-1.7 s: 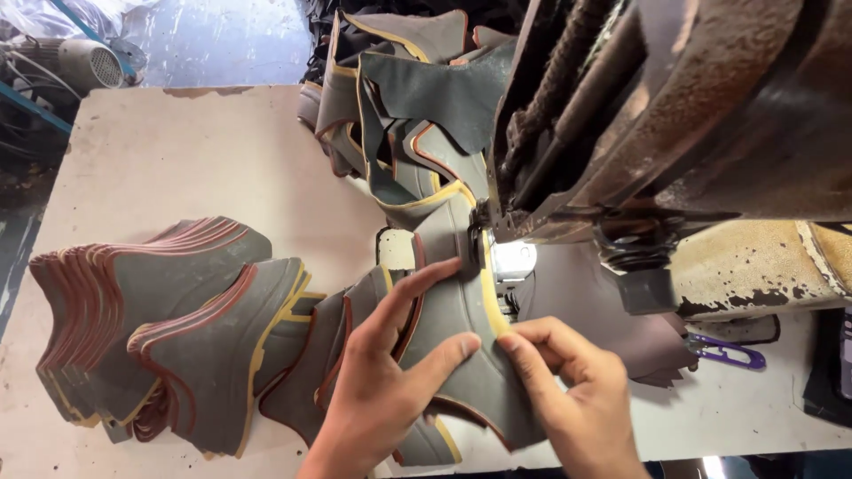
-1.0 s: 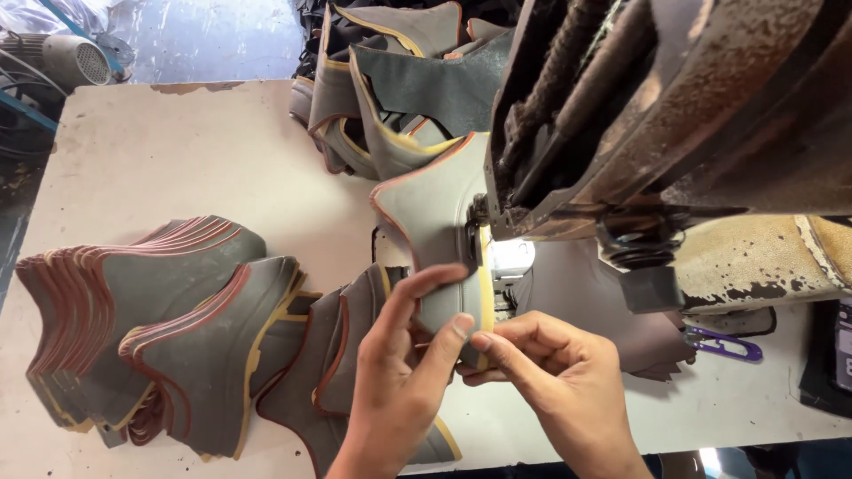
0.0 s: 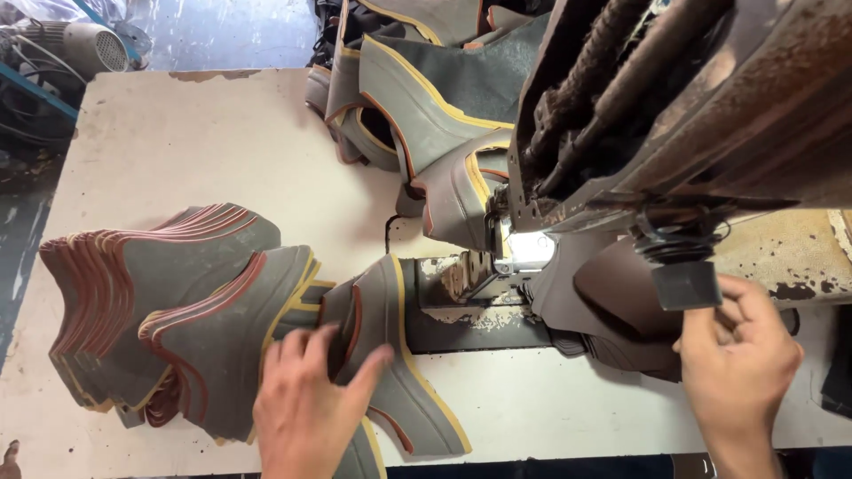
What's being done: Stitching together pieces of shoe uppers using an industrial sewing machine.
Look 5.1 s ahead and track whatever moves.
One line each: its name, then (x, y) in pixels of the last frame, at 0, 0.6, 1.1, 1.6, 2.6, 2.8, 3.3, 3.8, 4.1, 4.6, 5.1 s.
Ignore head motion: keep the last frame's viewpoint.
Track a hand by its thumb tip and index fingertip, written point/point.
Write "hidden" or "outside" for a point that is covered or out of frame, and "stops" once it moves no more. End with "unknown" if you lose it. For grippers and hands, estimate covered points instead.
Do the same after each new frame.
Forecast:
gray shoe upper with yellow edge: (382, 346) (377, 400) (355, 391) (441, 361) (488, 361) (494, 335) (490, 261) (473, 205) (444, 139) (474, 141) (474, 141)
gray shoe upper with yellow edge: hidden hidden hidden hidden (415, 452) (415, 452) (415, 452) (415, 452) (415, 452) (386, 384) (398, 392)
brown lining piece: (626, 286) (501, 324) (407, 341) hidden hidden hidden hidden hidden hidden hidden hidden
brown lining piece: hidden hidden hidden hidden hidden hidden hidden hidden hidden (611, 299) (508, 343)
left hand: (380, 355)/(343, 329) (342, 395)/(359, 368) (309, 395)/(309, 357) (414, 363)/(433, 351) (483, 275)/(486, 235) (504, 326)/(492, 242) (476, 272)/(454, 202) (484, 296)/(481, 254) (489, 248)/(482, 227) (398, 394)/(354, 372) (393, 386)/(400, 354)
right hand: (688, 296)/(698, 283) (519, 365)/(517, 350) (438, 371)/(432, 364) (476, 381)/(456, 377) (500, 394)/(491, 395) (525, 362)/(511, 362) (537, 335)/(529, 329) (508, 323)/(498, 328) (602, 275)/(608, 264) (656, 306)/(672, 302) (532, 368)/(533, 357)

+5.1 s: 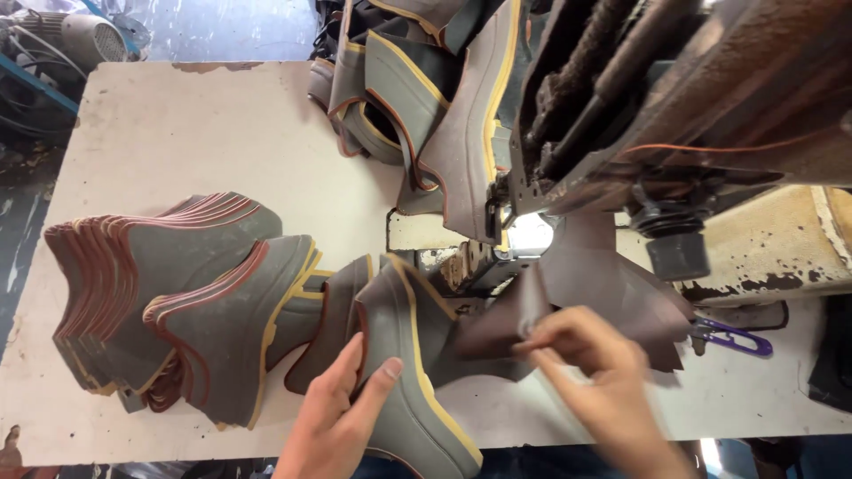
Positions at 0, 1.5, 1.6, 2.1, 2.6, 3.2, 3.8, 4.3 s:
gray shoe upper with yellow edge: (397, 379) (463, 363) (469, 363) (474, 354) (476, 304) (458, 224) (453, 202) (461, 186)
left hand: (392, 373)/(399, 343) (464, 324)/(480, 266) (470, 320)/(483, 255) (473, 284)/(490, 244) (492, 320)/(488, 232) (477, 274)/(460, 214) (480, 244)/(470, 209) (464, 364)/(433, 302)
right hand: (529, 358)/(531, 346) (498, 413)/(475, 394) (492, 408)/(474, 383) (493, 397)/(481, 399) (529, 332)/(509, 327) (514, 319)/(502, 308) (550, 287)/(529, 281) (656, 271)/(668, 265)

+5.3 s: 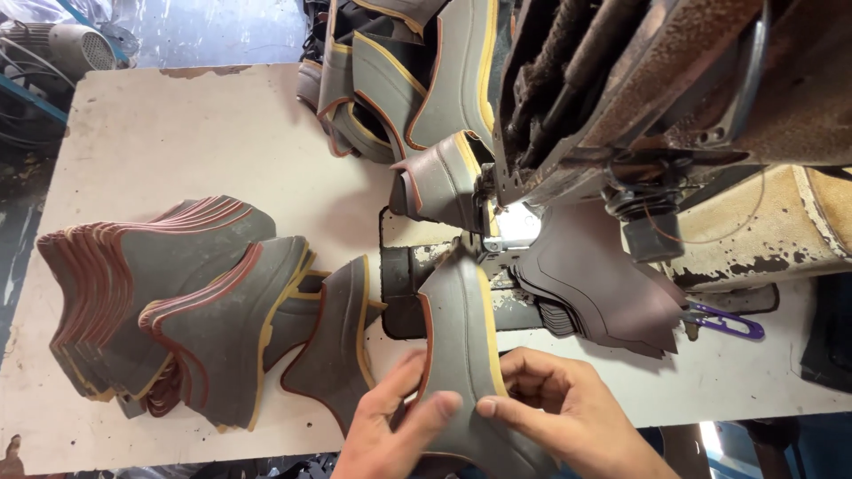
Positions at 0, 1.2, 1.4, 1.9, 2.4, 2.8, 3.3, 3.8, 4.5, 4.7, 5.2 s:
gray shoe upper with yellow edge: (463, 373) (467, 359) (468, 356) (466, 314) (470, 225) (454, 162) (429, 106) (474, 151) stops
gray shoe upper with yellow edge: (333, 353) (333, 353) (333, 353) (333, 353) (333, 353) (333, 353) (333, 353) (357, 320) (378, 334) (385, 339) (389, 342)
stack of brown lining pieces: (596, 282) (596, 282) (596, 282) (596, 282) (596, 282) (596, 282) (596, 282) (584, 278) (610, 296) (641, 285) (651, 299)
left hand: (439, 396)/(462, 366) (480, 290)/(487, 251) (475, 272)/(480, 233) (483, 277)/(476, 211) (474, 240)/(451, 173) (472, 278)/(469, 227) (475, 210)/(462, 185) (385, 329)/(338, 292) (382, 354)/(354, 316) (392, 351)/(351, 318) (401, 354)/(348, 292)
right hand: (489, 407)/(486, 395) (487, 398)/(477, 389) (484, 391)/(479, 395) (509, 338)/(496, 339) (528, 303)/(519, 295) (494, 306)/(490, 311) (524, 257)/(509, 255) (575, 325)/(608, 264) (630, 355)/(622, 258) (627, 352)/(655, 270) (670, 323)/(690, 297)

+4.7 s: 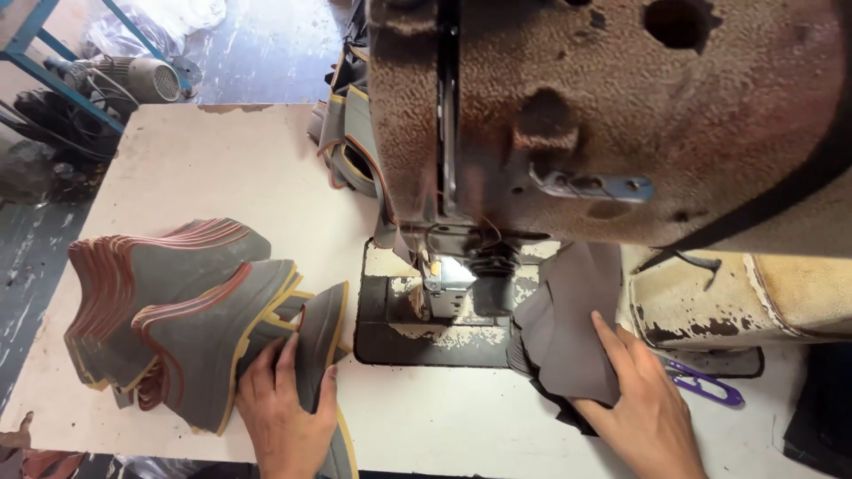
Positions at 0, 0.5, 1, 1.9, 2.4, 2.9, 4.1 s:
gray shoe upper with yellow edge: (317, 359) (293, 360) (279, 350) (182, 425) (334, 386) (353, 393) (347, 353)
gray shoe upper with yellow edge: hidden (306, 444) (311, 408) (300, 324) stops
stack of brown lining pieces: (570, 333) (568, 348) (533, 351) stops
brown lining piece: hidden (584, 324) (597, 331) (354, 379) (400, 347) hidden hidden
left hand: (331, 372)/(294, 336) (320, 375)/(273, 314) (321, 384)/(273, 348) (231, 411)/(203, 338) (336, 372)/(345, 329) (365, 380)/(383, 373) (376, 298)/(376, 260)
right hand: (559, 398)/(595, 319) (591, 373)/(617, 349) (620, 359)/(642, 352) (381, 388)/(382, 398) (385, 408)/(374, 413) (402, 423)/(400, 445) (414, 382)/(404, 384)

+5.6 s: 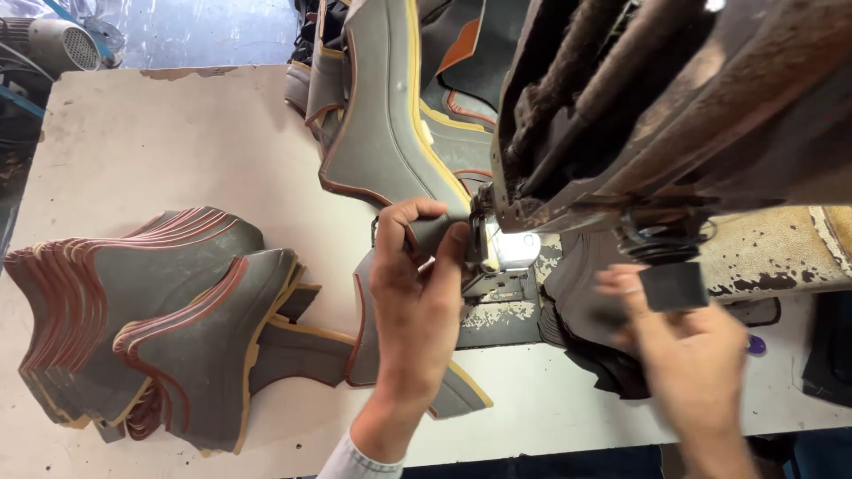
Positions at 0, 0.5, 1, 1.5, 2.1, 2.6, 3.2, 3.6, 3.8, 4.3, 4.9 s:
gray shoe upper with yellow edge: (386, 146) (337, 136) stops
gray shoe upper with yellow edge: (373, 339) (385, 330) (491, 343) (486, 414) (477, 379) (470, 378) (460, 365) (457, 306) (449, 275) (445, 204) (419, 173)
brown lining piece: hidden (630, 306) (550, 318) (519, 356) hidden hidden hidden hidden hidden hidden hidden
brown lining piece: hidden hidden hidden (573, 333) (573, 333) (573, 333) (573, 333) (573, 333) (573, 333) (573, 333) (532, 343)
left hand: (463, 236)/(447, 206) (392, 336)/(359, 312) (494, 376)/(491, 335) (451, 254)/(445, 204) (464, 390)/(479, 373) (473, 330)/(482, 272) (465, 272)/(464, 240) (473, 338)/(463, 259) (452, 287)/(446, 226) (468, 315)/(465, 263) (454, 260)/(444, 206)
right hand: (625, 295)/(624, 273) (676, 303)/(697, 297) (558, 371)/(541, 364) (533, 453)/(531, 458) (519, 414)/(502, 416) (491, 429)/(480, 419) (491, 391)/(483, 398) (518, 333)/(508, 340) (515, 331)/(509, 332) (490, 331)/(475, 334) (531, 340)/(568, 300)

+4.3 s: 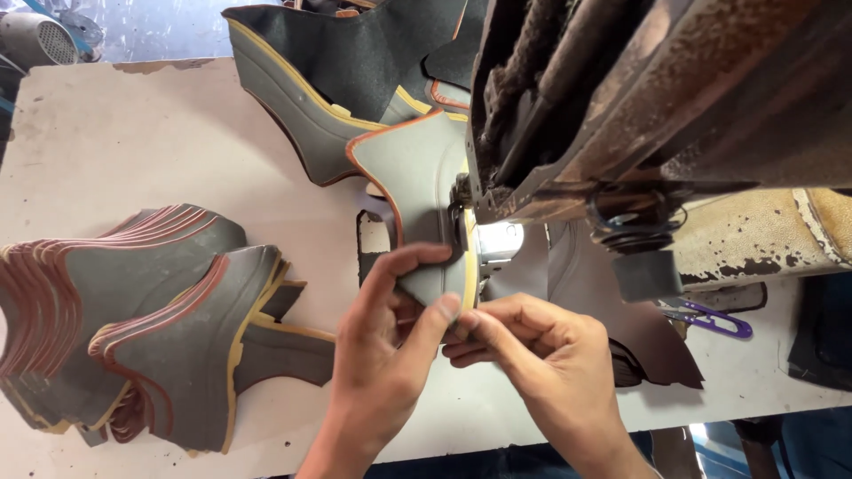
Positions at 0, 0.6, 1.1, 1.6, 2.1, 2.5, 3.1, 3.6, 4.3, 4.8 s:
gray shoe upper with yellow edge: (419, 193) (389, 161) (401, 166) stops
gray shoe upper with yellow edge: (190, 346) (190, 346) (263, 371) (228, 386) (367, 379) (410, 388) (457, 405) (450, 410) (444, 362) (438, 278)
small bunch of gray shoe uppers: hidden hidden (302, 367) (318, 352) stops
brown lining piece: (526, 279) (520, 332) (516, 324) (522, 330) (479, 380) (486, 370) hidden hidden hidden hidden
left hand: (450, 309)/(445, 254) (433, 251)/(421, 195) (262, 373)/(245, 325) (207, 385)/(215, 363) (356, 376)/(365, 361) (395, 403)/(407, 394) (456, 414)/(460, 419) (438, 357)/(455, 290) (445, 264)/(446, 236) (450, 297)/(450, 234)
right hand: (473, 324)/(458, 327) (518, 330)/(555, 289) (519, 324)/(550, 287) (551, 340)/(571, 336) (492, 398)/(525, 385) (508, 409)/(514, 395) (497, 433)/(495, 444) (488, 459)/(465, 428) (483, 386)/(475, 390) (515, 334)/(506, 329)

